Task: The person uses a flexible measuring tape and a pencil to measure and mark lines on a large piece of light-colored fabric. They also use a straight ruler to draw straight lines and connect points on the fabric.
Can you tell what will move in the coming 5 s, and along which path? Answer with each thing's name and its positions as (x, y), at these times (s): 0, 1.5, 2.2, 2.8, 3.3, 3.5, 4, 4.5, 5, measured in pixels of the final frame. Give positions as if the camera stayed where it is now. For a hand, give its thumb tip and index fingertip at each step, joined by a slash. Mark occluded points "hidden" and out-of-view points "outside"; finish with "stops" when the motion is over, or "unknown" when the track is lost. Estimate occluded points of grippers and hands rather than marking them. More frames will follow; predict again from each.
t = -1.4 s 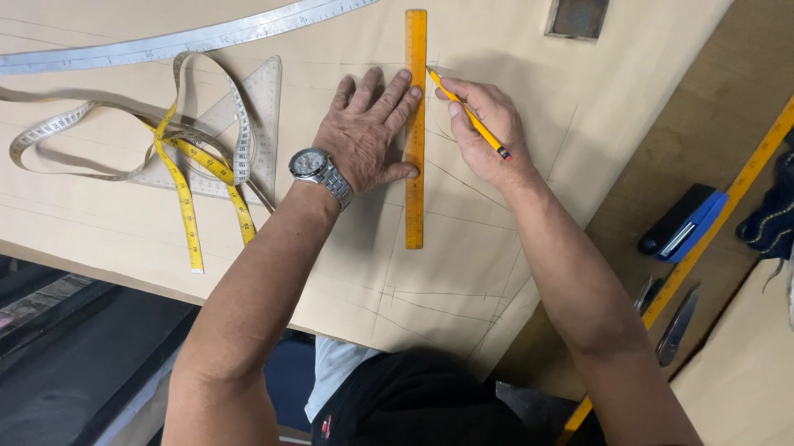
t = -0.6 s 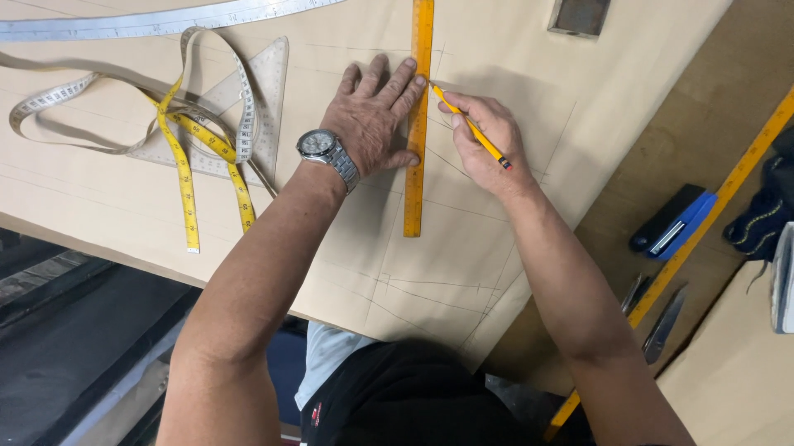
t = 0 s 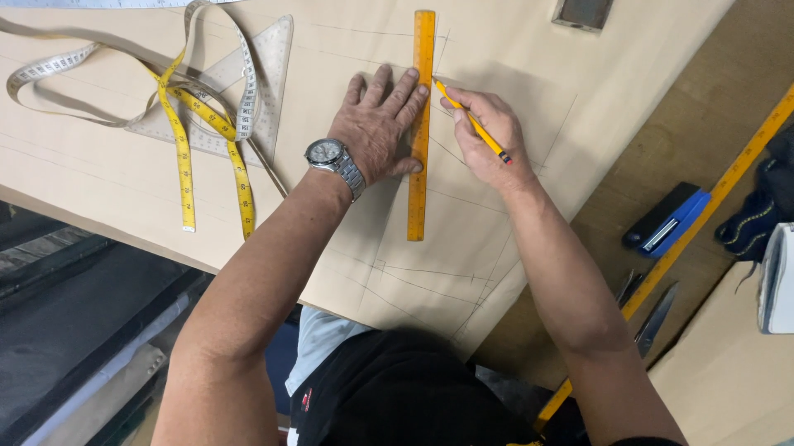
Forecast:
short orange ruler: (421, 125) (429, 156) (437, 167) (449, 180) (461, 187) (462, 188) (470, 191) (476, 192) (480, 191)
yellow pencil: (471, 120) (476, 137) (479, 148) (484, 154) (488, 151) (493, 162) (500, 160) (511, 166) (520, 173)
left hand: (422, 170)/(426, 87) (437, 198)/(429, 121) (448, 205)/(433, 133) (463, 217)/(440, 149) (479, 222)/(448, 157) (480, 221)/(448, 157) (492, 221)/(453, 163) (502, 220)/(457, 164) (507, 217)/(458, 166)
right hand: (461, 112)/(447, 95) (465, 131)/(448, 112) (468, 142)/(450, 122) (465, 150)/(451, 134) (469, 148)/(454, 132) (476, 156)/(461, 141) (480, 161)/(463, 147) (490, 167)/(471, 154) (498, 173)/(480, 163)

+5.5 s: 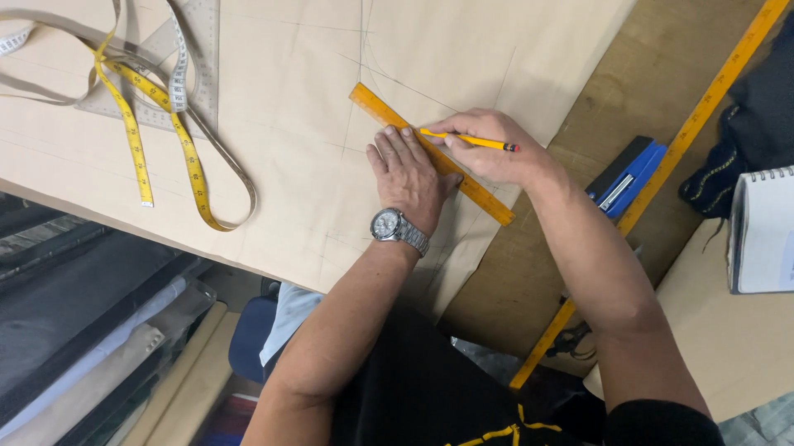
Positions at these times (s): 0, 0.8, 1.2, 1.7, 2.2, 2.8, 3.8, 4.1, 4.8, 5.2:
short orange ruler: (432, 155) (431, 151) (431, 154) (429, 149) (423, 145) (423, 145) (421, 144) (400, 157) (299, 145) (291, 134)
yellow pencil: (468, 139) (496, 156) (496, 160) (495, 156) (448, 124) (448, 125) (543, 182) (572, 228) (461, 263) (418, 316)
left hand: (460, 178)/(404, 130) (460, 175)/(403, 131) (455, 181)/(402, 130) (453, 177)/(398, 125) (446, 176)/(393, 120) (448, 169)/(392, 119) (449, 172)/(391, 121) (421, 188)/(374, 129) (284, 169)/(280, 131) (283, 155)/(279, 145)
right hand: (449, 141)/(430, 136) (477, 160)/(462, 157) (480, 164)/(462, 160) (474, 160)/(453, 154) (429, 126)/(409, 118) (430, 123)/(407, 117) (512, 182)/(498, 191) (549, 222)/(534, 197) (451, 255)/(470, 239) (412, 306)/(435, 303)

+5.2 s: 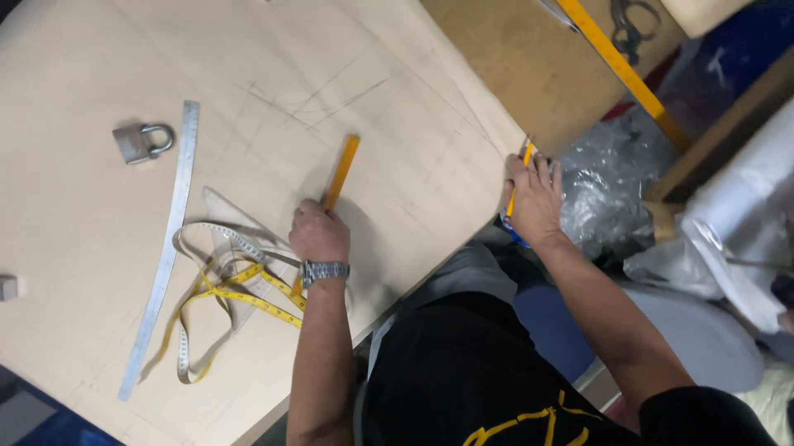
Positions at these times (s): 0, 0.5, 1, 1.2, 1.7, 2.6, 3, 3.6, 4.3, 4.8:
short orange ruler: (325, 213) (370, 192) (351, 171) (324, 177) stops
yellow pencil: (519, 180) (522, 184) (373, 259) (333, 256) (370, 332) (361, 316) (328, 334) (471, 259) (528, 187) (538, 165)
yellow and white measuring tape: (226, 287) (226, 287) (226, 287) (226, 291) (235, 288) (232, 301) (238, 289) (375, 251) (422, 224) (431, 205)
left hand: (330, 217)/(321, 215) (364, 203)/(358, 183) (189, 348)/(185, 339) (193, 367)/(190, 355) (215, 313)/(218, 300) (141, 391)/(127, 378) (147, 345)/(149, 339) (358, 166)/(357, 169) (450, 101)/(454, 63) (456, 75)/(452, 40)
right hand: (508, 182)/(513, 158) (513, 185)/(517, 155) (362, 268)/(354, 238) (327, 263)/(315, 239) (349, 324)/(354, 322) (362, 322)/(365, 307) (321, 330)/(301, 317) (458, 264)/(447, 271) (517, 192)/(507, 204) (522, 165)/(514, 173)

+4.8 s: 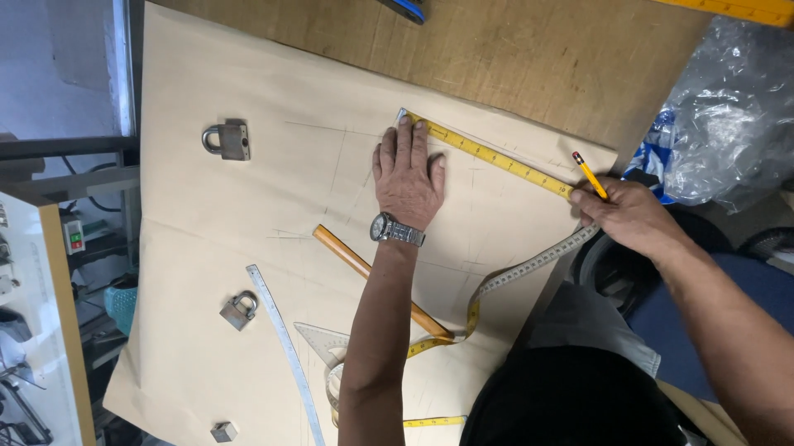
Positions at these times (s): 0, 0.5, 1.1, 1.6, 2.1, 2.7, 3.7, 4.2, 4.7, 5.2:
yellow pencil: (595, 183) (596, 183) (626, 187) (627, 178) (627, 160) (533, 163) (595, 219) (539, 309) (525, 305) (494, 208)
yellow and white measuring tape: (493, 279) (493, 277) (536, 279) (523, 287) (511, 291) (509, 287) (513, 297) (444, 318) (388, 354) (388, 315)
left hand: (442, 155)/(418, 122) (442, 154)/(420, 120) (447, 154)/(425, 118) (464, 150)/(421, 119) (464, 148)/(419, 121) (464, 147)/(418, 121) (457, 154)/(421, 134) (323, 307)/(294, 298) (373, 332)/(371, 305) (447, 204)/(442, 204)
right hand: (574, 195)/(570, 202) (574, 195)/(571, 201) (605, 196)/(614, 209) (604, 199)/(627, 189) (611, 150)/(569, 156) (506, 157)/(495, 146) (575, 209)/(564, 189) (528, 300)/(515, 283) (524, 308)/(525, 304) (504, 203)/(486, 182)

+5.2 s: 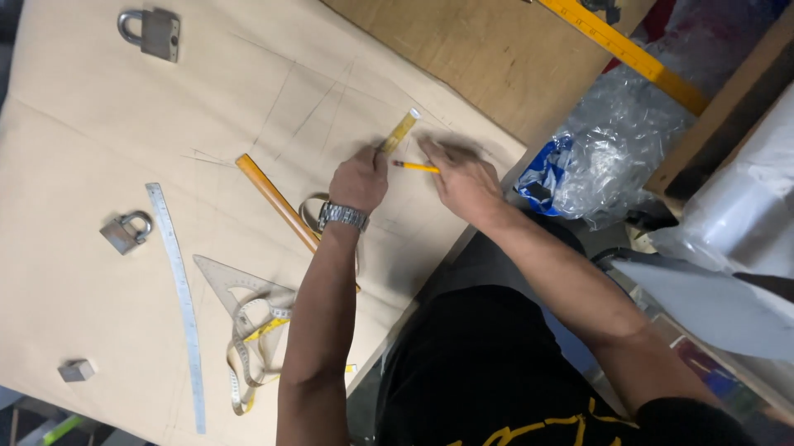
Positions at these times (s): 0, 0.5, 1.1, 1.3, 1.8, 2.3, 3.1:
short orange ruler: (295, 223) (295, 223) (295, 223) (295, 223) (295, 223) (295, 223) (297, 272)
yellow pencil: (424, 168) (414, 139) (453, 122) (438, 149) (426, 159) (453, 199) (349, 281)
yellow and white measuring tape: (304, 254) (307, 246) (298, 261) (296, 262) (297, 265) (276, 298) (245, 302)
left hand: (382, 159)/(377, 160) (385, 148)/(381, 154) (367, 152)/(366, 163) (364, 153)/(365, 164) (363, 153)/(366, 164) (184, 264)/(174, 260) (278, 316)/(280, 299)
right hand: (433, 166)/(422, 144) (425, 140)/(414, 115) (435, 119)/(420, 121) (418, 148)/(401, 141) (407, 155)/(391, 149) (431, 194)/(417, 183) (338, 279)/(327, 263)

